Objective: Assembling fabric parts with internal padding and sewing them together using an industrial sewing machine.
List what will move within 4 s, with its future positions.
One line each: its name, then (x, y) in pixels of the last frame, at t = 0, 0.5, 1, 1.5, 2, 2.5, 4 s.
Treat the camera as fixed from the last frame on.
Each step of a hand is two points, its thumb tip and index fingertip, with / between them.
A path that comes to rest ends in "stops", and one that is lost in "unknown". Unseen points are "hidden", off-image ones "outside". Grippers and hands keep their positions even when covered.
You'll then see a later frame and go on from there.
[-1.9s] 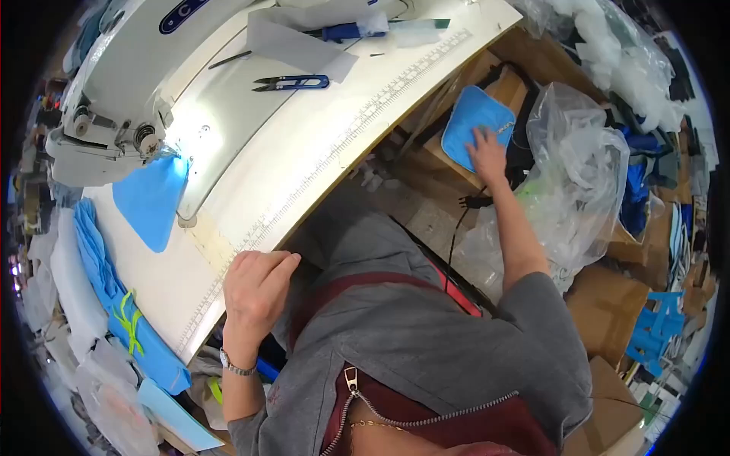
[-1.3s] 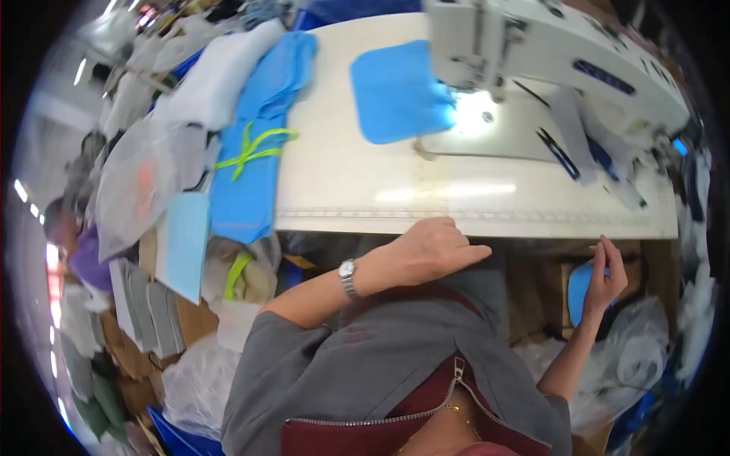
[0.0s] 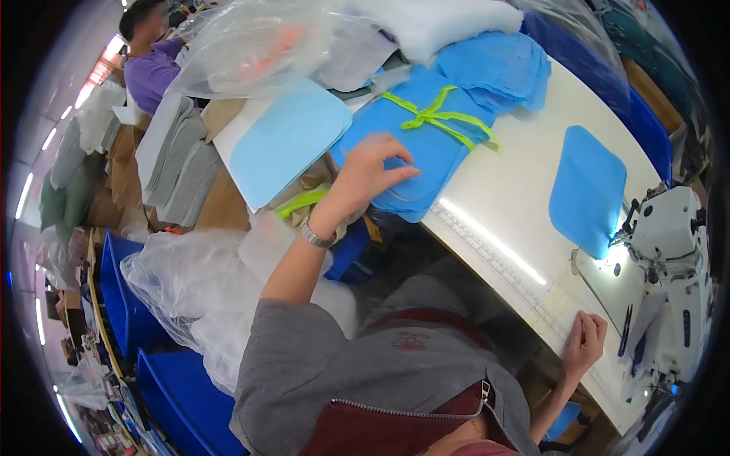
white padding piece: (265, 245) (265, 245) (265, 245) (265, 245) (291, 249) (279, 265) (523, 357)
left hand: (414, 173)/(405, 164) (406, 170)/(397, 163) (316, 165)/(302, 159) (285, 207)/(280, 208) (266, 235)/(262, 230) (299, 237)/(308, 224) (517, 257)/(531, 235)
right hand: (580, 320)/(583, 314) (585, 322)/(588, 316) (587, 318)/(589, 312) (591, 311)/(593, 303) (575, 303)/(576, 293) (409, 269)/(416, 200) (571, 337)/(572, 330)

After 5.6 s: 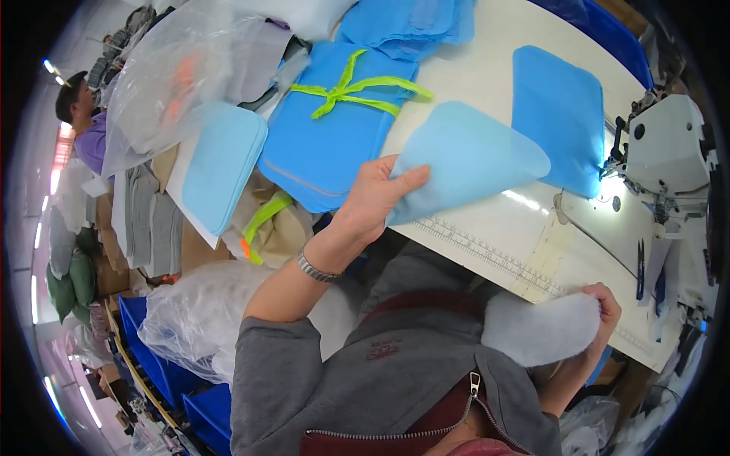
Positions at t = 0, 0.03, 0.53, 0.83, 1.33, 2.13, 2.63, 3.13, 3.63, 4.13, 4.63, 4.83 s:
white padding piece: (541, 327) (541, 327) (538, 327) (535, 329) (538, 353) (517, 330) (517, 333) (516, 334) (519, 323) (520, 321) (543, 306) (547, 308)
light blue fabric sheet: (468, 157) (468, 157) (471, 172) (468, 180) (536, 228) (539, 219) (541, 216) (541, 218) (549, 226) (551, 221) (555, 212) (562, 210)
left hand: (429, 171)/(433, 164) (428, 171)/(433, 163) (438, 225)/(432, 218) (442, 256)/(451, 244) (531, 150)/(507, 142) (556, 153)/(549, 136) (498, 293)/(532, 283) (508, 288)/(529, 283) (532, 256)/(541, 239) (534, 257)/(543, 236) (497, 238)/(499, 221) (313, 188)/(302, 178)
right hand: (580, 299)/(583, 294) (580, 299)/(583, 293) (579, 296)/(581, 293) (579, 298)/(579, 294) (575, 301)/(574, 294) (541, 340)/(545, 331) (543, 343)/(549, 334) (540, 349)/(542, 336) (550, 312)/(556, 303) (558, 310)/(562, 302) (577, 293)/(575, 290) (582, 293)/(583, 291)

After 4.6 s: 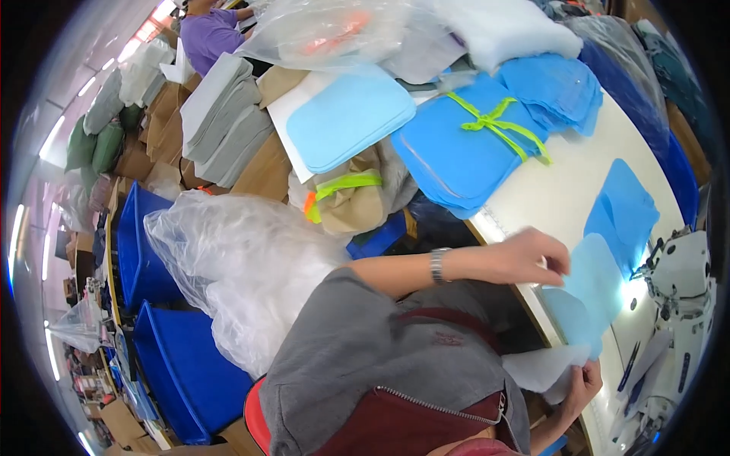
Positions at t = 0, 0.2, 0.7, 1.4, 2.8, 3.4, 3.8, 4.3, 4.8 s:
white padding piece: (545, 368) (547, 372) (553, 370) (530, 367) (525, 367) (527, 368) (527, 368) (530, 371) (544, 383)
light blue fabric sheet: (586, 294) (591, 295) (594, 296) (584, 294) (582, 294) (582, 295) (581, 294) (582, 294) (570, 306)
bundle of dark green zippers: hidden hidden (659, 181) (659, 181) (659, 181) (659, 181) (659, 181) (659, 181) (644, 168)
left hand: (556, 285)/(561, 274) (434, 179)/(431, 167) (353, 149)/(355, 134) (335, 143)/(352, 125) (336, 143)/(351, 125) (335, 139)/(350, 125) (345, 150)/(351, 125) (623, 192)/(652, 170) (635, 192)/(638, 187)
right hand: (576, 366)/(576, 364) (579, 369)/(581, 367) (588, 365)/(587, 364) (572, 364)/(574, 361) (567, 367)/(569, 364) (569, 369)/(571, 364) (568, 369)/(568, 365) (568, 369)/(569, 366) (558, 377)/(561, 372)

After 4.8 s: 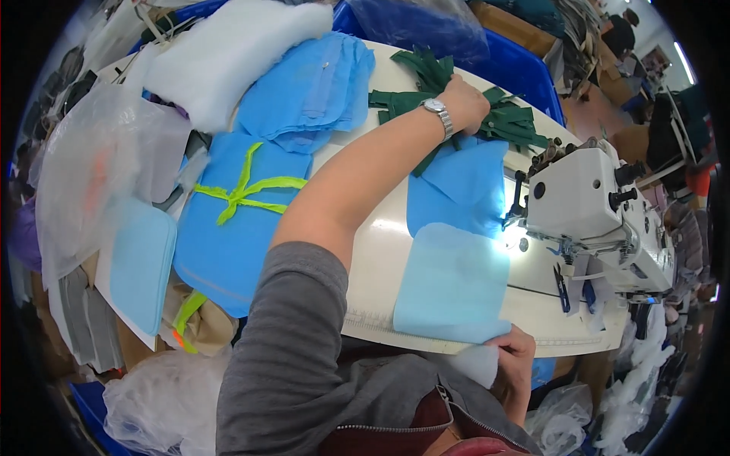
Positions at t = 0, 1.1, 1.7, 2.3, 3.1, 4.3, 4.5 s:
white padding piece: (477, 364) (468, 360) (460, 347) (464, 347) (483, 332) (488, 341) (487, 341)
light blue fabric sheet: (454, 284) (447, 281) (452, 263) (454, 254) (482, 263) (492, 264) (491, 264)
bundle of dark green zippers: (456, 105) (430, 30) (143, 368) (265, 350) (210, 285) (208, 283) (203, 282)
left hand: (463, 124)/(464, 115) (431, 19)/(443, 8) (71, 340)/(73, 322) (270, 334)/(268, 325) (169, 258)/(166, 250) (218, 256)/(193, 244) (216, 269)/(191, 252)
right hand: (487, 349)/(487, 344) (482, 350)/(480, 343) (494, 324)/(494, 321) (499, 312)/(498, 309) (511, 307)/(511, 302) (520, 311)/(519, 306) (517, 312)/(518, 308)

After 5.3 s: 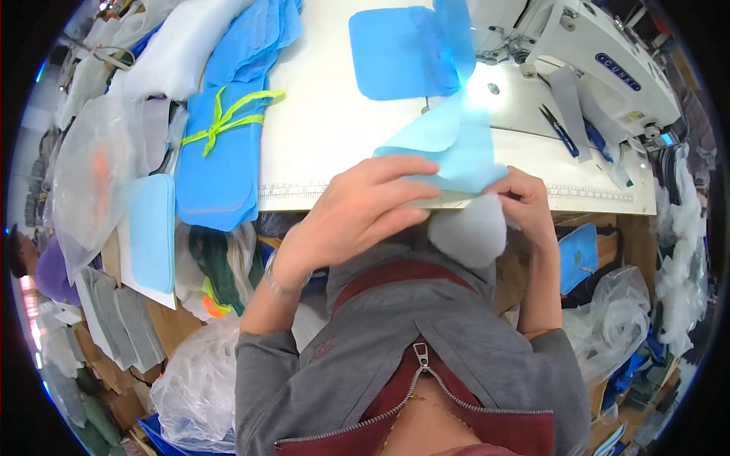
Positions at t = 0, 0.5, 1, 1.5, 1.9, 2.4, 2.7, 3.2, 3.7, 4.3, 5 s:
white padding piece: (470, 231) (463, 235) (472, 226) (490, 220) (501, 212) (510, 212) (506, 215) (502, 213) (491, 219) (480, 225) (474, 232)
light blue fabric sheet: (451, 146) (421, 146) (439, 145) (461, 132) (471, 125) (479, 123) (474, 126) (466, 128) (452, 133) (443, 140) (431, 145)
stack of light blue fabric sheets: (151, 233) (151, 233) (151, 233) (151, 235) (148, 232) (151, 229) (151, 232) (152, 231) (151, 233) (148, 227) (135, 224)
left hand: (419, 211)/(426, 186) (380, 180)/(385, 140) (188, 239)/(185, 241) (186, 280)/(172, 273) (173, 272)/(164, 266) (161, 268)/(155, 262) (171, 272)/(159, 260) (177, 274)/(169, 267) (187, 239)/(165, 224) (167, 239)/(165, 222) (123, 242)/(121, 220)
right hand: (492, 200)/(488, 193) (491, 212)/(485, 203) (508, 195)/(502, 192) (523, 180)/(529, 184) (533, 170)/(536, 175) (540, 167)/(540, 169) (535, 168)/(534, 171) (527, 176)/(532, 179) (517, 182)/(521, 184) (511, 189)/(513, 188) (504, 195)/(502, 193)

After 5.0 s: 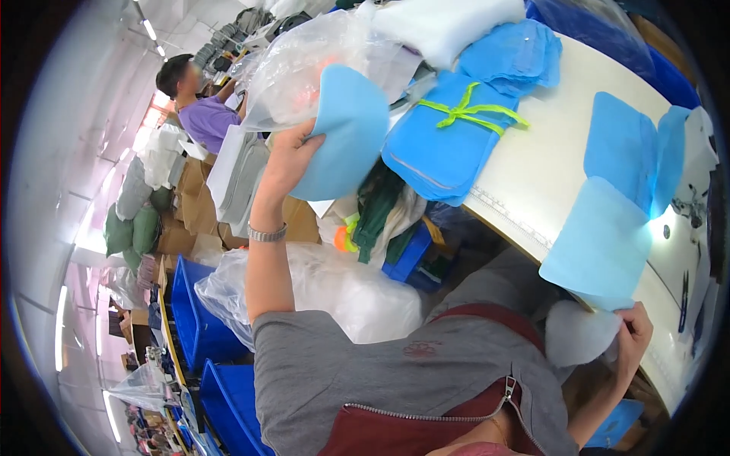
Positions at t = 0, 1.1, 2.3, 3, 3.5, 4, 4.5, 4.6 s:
light blue fabric sheet: (599, 243) (594, 245) (588, 253) (592, 260) stops
stack of light blue fabric sheets: (342, 135) (513, 182) (529, 155) (522, 158) stops
left hand: (321, 139)/(329, 123) (484, 151)/(487, 134) (524, 198)/(521, 185) (513, 219)/(517, 212) (515, 207)/(510, 203) (505, 170)/(504, 158) (503, 162)/(502, 166) (504, 164)/(501, 167)
right hand: (618, 321)/(618, 318) (611, 328)/(610, 320) (606, 332)/(606, 321) (608, 335)/(608, 327) stops

